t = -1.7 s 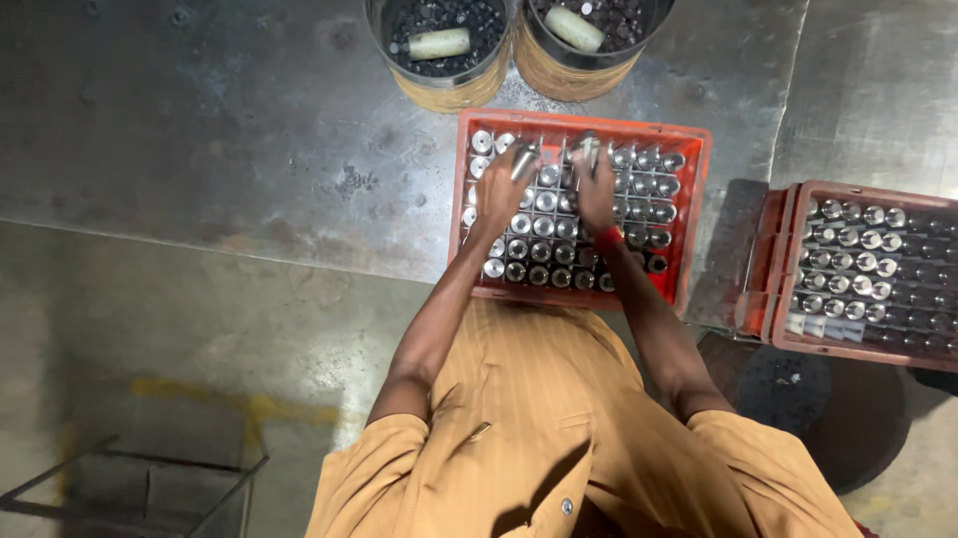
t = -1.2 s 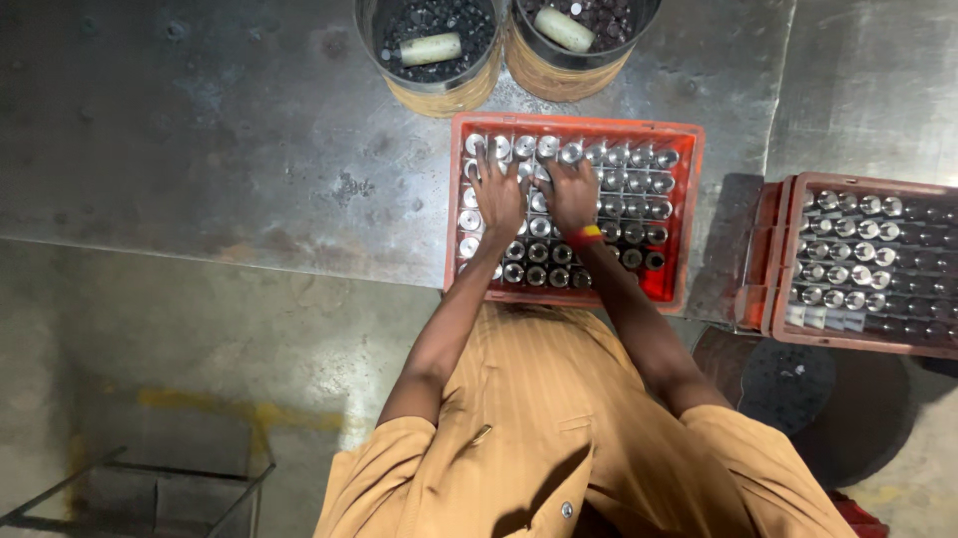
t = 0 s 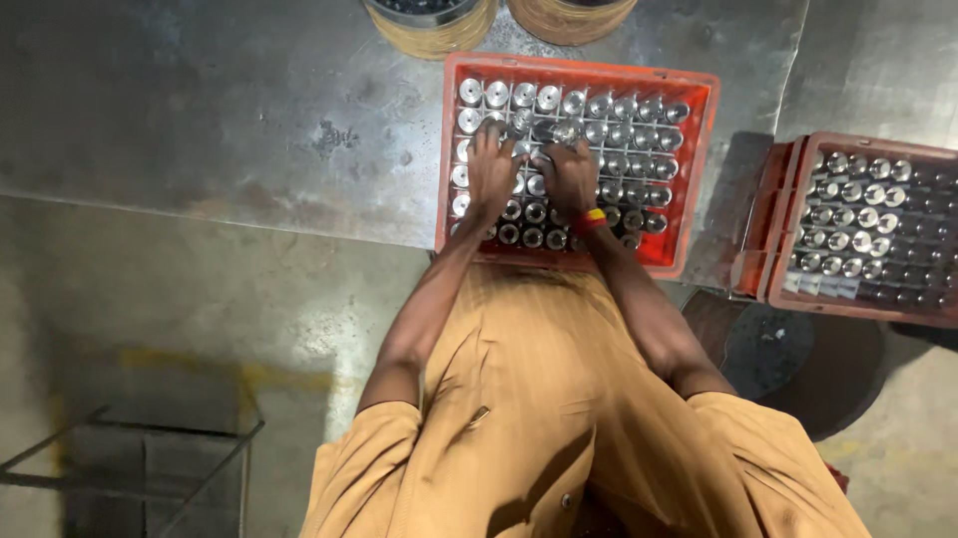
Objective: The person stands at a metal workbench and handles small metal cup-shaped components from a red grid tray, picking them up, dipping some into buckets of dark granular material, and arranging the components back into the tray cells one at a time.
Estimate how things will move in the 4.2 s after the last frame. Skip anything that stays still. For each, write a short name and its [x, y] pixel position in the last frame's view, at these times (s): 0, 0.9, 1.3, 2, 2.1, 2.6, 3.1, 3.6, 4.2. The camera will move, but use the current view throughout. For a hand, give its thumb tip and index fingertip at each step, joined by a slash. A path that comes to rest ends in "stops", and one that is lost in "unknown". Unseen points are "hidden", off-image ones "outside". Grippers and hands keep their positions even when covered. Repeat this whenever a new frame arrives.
shiny metal cylinder: hidden hidden [582, 196] [542, 186] [542, 186] [542, 186] [542, 186] [542, 186] hidden
shiny metal cylinder: hidden hidden hidden hidden hidden hidden hidden [581, 224] [530, 239]
left hand: [535, 150]/[517, 124] [497, 200]/[506, 166] [501, 174]/[505, 161] [509, 219]/[508, 193] [507, 212]/[516, 191] [514, 229]/[508, 202] [504, 229]/[512, 225] [516, 226]/[514, 205] [531, 180]/[536, 160]
right hand: [534, 152]/[540, 148] [539, 195]/[539, 176] [590, 181]/[594, 168] [533, 222]/[533, 209] [535, 220]/[535, 211] [538, 232]/[546, 204] [533, 248]/[529, 234] [575, 231]/[579, 204] [589, 166]/[591, 154]

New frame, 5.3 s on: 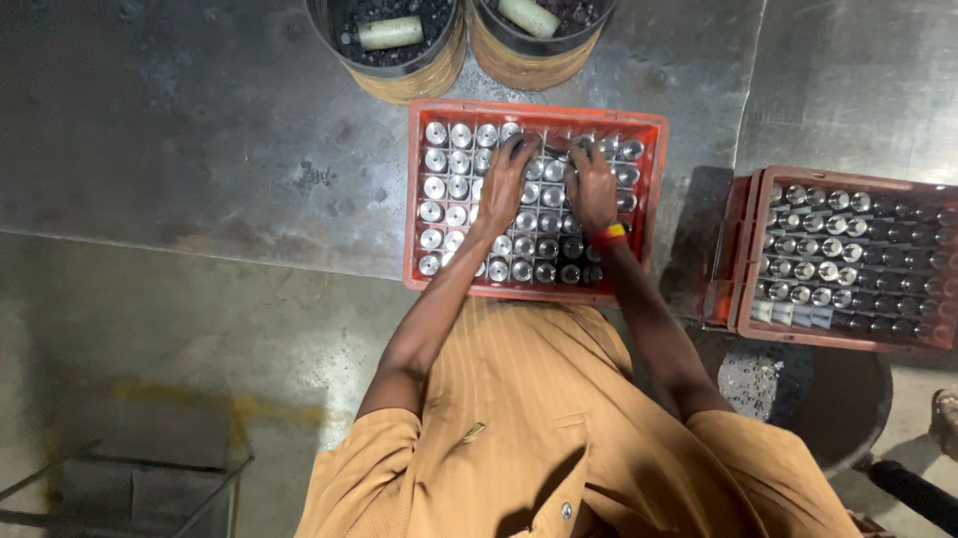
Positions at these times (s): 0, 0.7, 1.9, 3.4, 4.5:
shiny metal cylinder: [531, 143] [526, 172] [535, 141] stops
shiny metal cylinder: [560, 149] [605, 172] [558, 144] stops
shiny metal cylinder: hidden hidden [591, 207] [553, 201] [553, 201]
left hand: [523, 164]/[538, 135] [520, 153]/[513, 144] [529, 195]/[524, 183] [523, 258]/[522, 242] [510, 282]/[524, 273]
right hand: [569, 166]/[571, 144] [633, 158]/[619, 145] [575, 203]/[577, 191] [551, 264]/[555, 252] [548, 291]/[549, 276]

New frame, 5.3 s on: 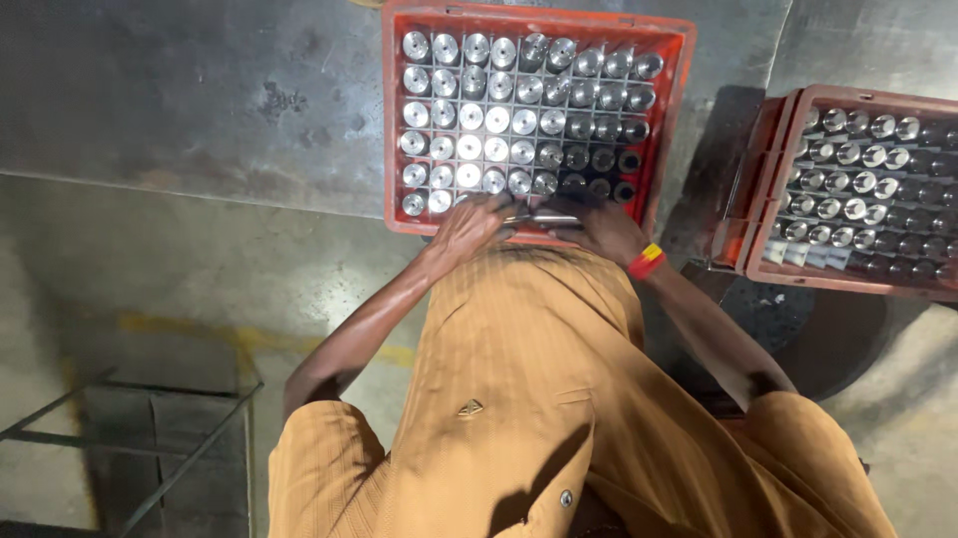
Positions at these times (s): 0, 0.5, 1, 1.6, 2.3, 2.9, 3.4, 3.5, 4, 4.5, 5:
shiny metal cylinder: [551, 220] [531, 207] [531, 207] [531, 207] [531, 207] [531, 207] [531, 207] [531, 207] [531, 207] [531, 207] hidden
shiny metal cylinder: hidden hidden hidden [594, 92] [627, 94] [603, 93] stops
shiny metal cylinder: hidden hidden hidden [592, 123] [592, 123] [592, 123] [620, 131] [657, 130] [598, 125] stops
shiny metal cylinder: hidden hidden hidden hidden hidden hidden hidden hidden [590, 153] [610, 159] [588, 153]
left hand: [512, 234]/[516, 209] [558, 127]/[552, 111] [585, 51]/[570, 32] [548, 98]/[576, 46] [603, 90]/[592, 69] [554, 129]/[573, 94] [572, 122]/[554, 101] [557, 95]/[551, 92] [565, 148]/[576, 125] [567, 152]/[551, 134] [558, 180]/[569, 152]
right hand: [554, 235]/[549, 204] [622, 95]/[621, 81] [602, 59]/[611, 39] [613, 89]/[617, 57] [634, 90]/[644, 82] [605, 123]/[606, 103] [620, 124]/[627, 109] [665, 121]/[659, 106] [603, 155]/[608, 132] [617, 160]/[624, 144] [593, 186]/[595, 158]

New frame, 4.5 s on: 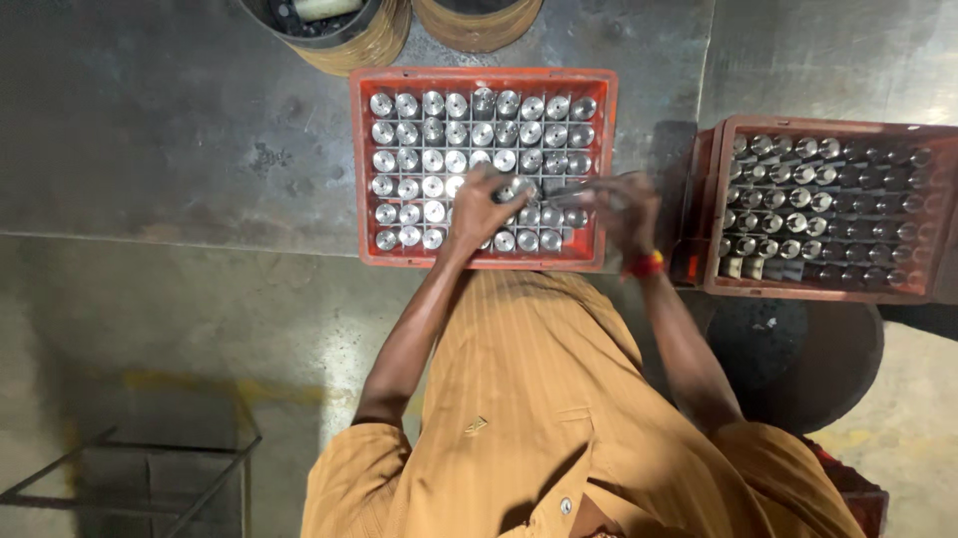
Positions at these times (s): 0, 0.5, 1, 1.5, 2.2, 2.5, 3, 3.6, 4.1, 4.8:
shiny metal cylinder: [549, 239] [549, 239] [549, 239] [549, 239] [573, 246] [591, 239] [562, 246] [561, 243] [556, 243] [550, 244]
left hand: [532, 191]/[517, 176] [528, 216]/[535, 191] [528, 224]/[516, 207] [523, 242]/[534, 216] [529, 250]/[536, 237] [529, 217]/[538, 229] [533, 232]/[537, 220] [551, 251]/[545, 229] [574, 203]/[569, 186] [561, 168]/[569, 167]
right hand: [577, 195]/[582, 180] [561, 221]/[560, 195] [569, 225]/[571, 210] [556, 246]/[564, 220] [575, 245]/[576, 233] [584, 229]/[581, 210] [574, 258]/[574, 235] [569, 256]/[568, 235] [575, 231]/[588, 208] [583, 231]/[588, 219]

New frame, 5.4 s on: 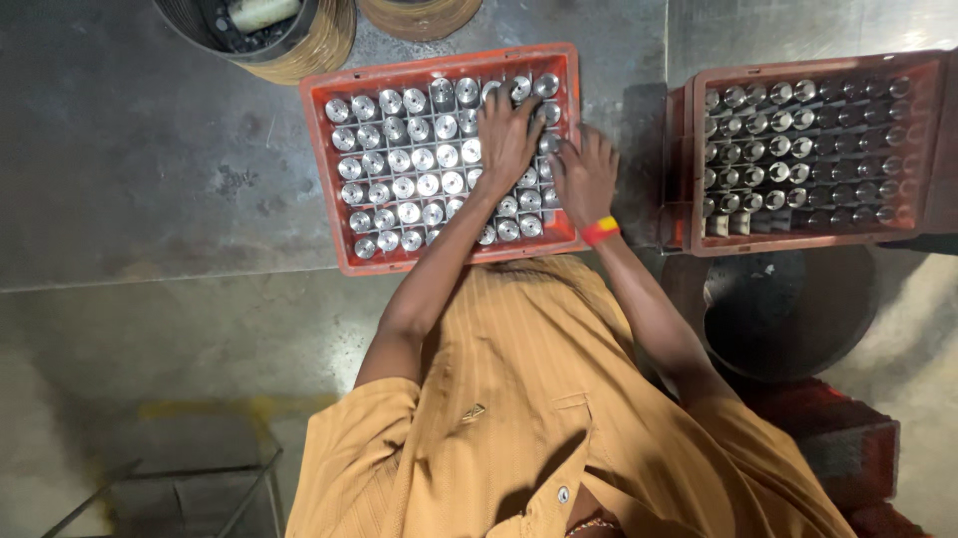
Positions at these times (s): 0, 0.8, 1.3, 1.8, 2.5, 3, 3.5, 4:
shiny metal cylinder: [549, 143] [561, 157] [552, 124] hidden hidden hidden hidden hidden
left hand: [543, 114]/[537, 93] [534, 97]/[534, 80] [526, 123]/[522, 93] [526, 119]/[512, 91] [419, 181]/[412, 171] [375, 190]/[335, 183] [382, 168]/[345, 163] [387, 175]/[351, 165]
right hand: [554, 161]/[565, 139] [545, 150]/[563, 131] [551, 121]/[555, 107] [543, 84]/[552, 61] [554, 110]/[564, 70] [544, 115]/[564, 65] [464, 8]/outside outside

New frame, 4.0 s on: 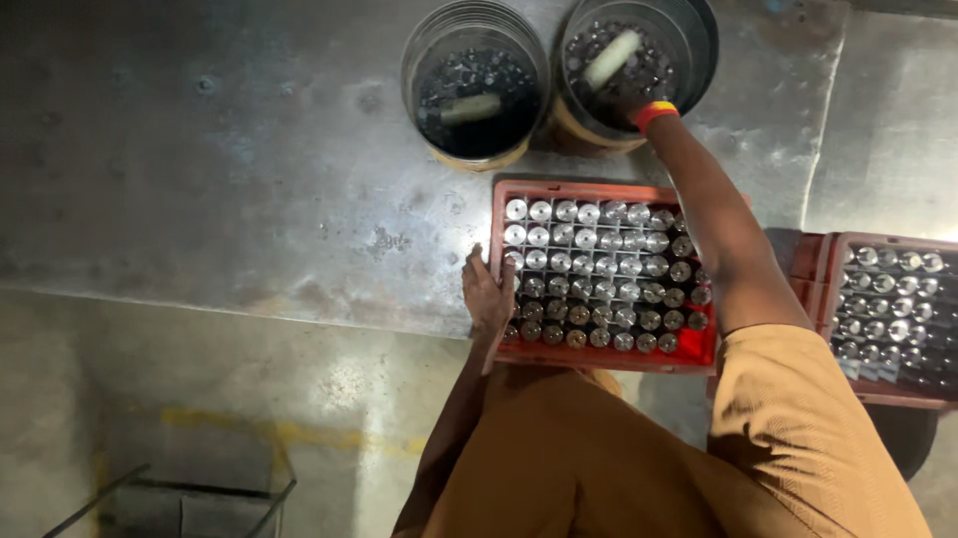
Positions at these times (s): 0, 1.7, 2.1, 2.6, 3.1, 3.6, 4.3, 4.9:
handful of small dark caps: hidden hidden [585, 262] [536, 300] [482, 315] [477, 326] [479, 316] [512, 303]
left hand: [512, 256]/[477, 239] [480, 238]/[455, 228] [509, 251]/[518, 246] [523, 272]/[544, 265] [466, 285]/[484, 283] [472, 297]/[481, 291] [467, 290]/[481, 294] [493, 272]/[508, 268]

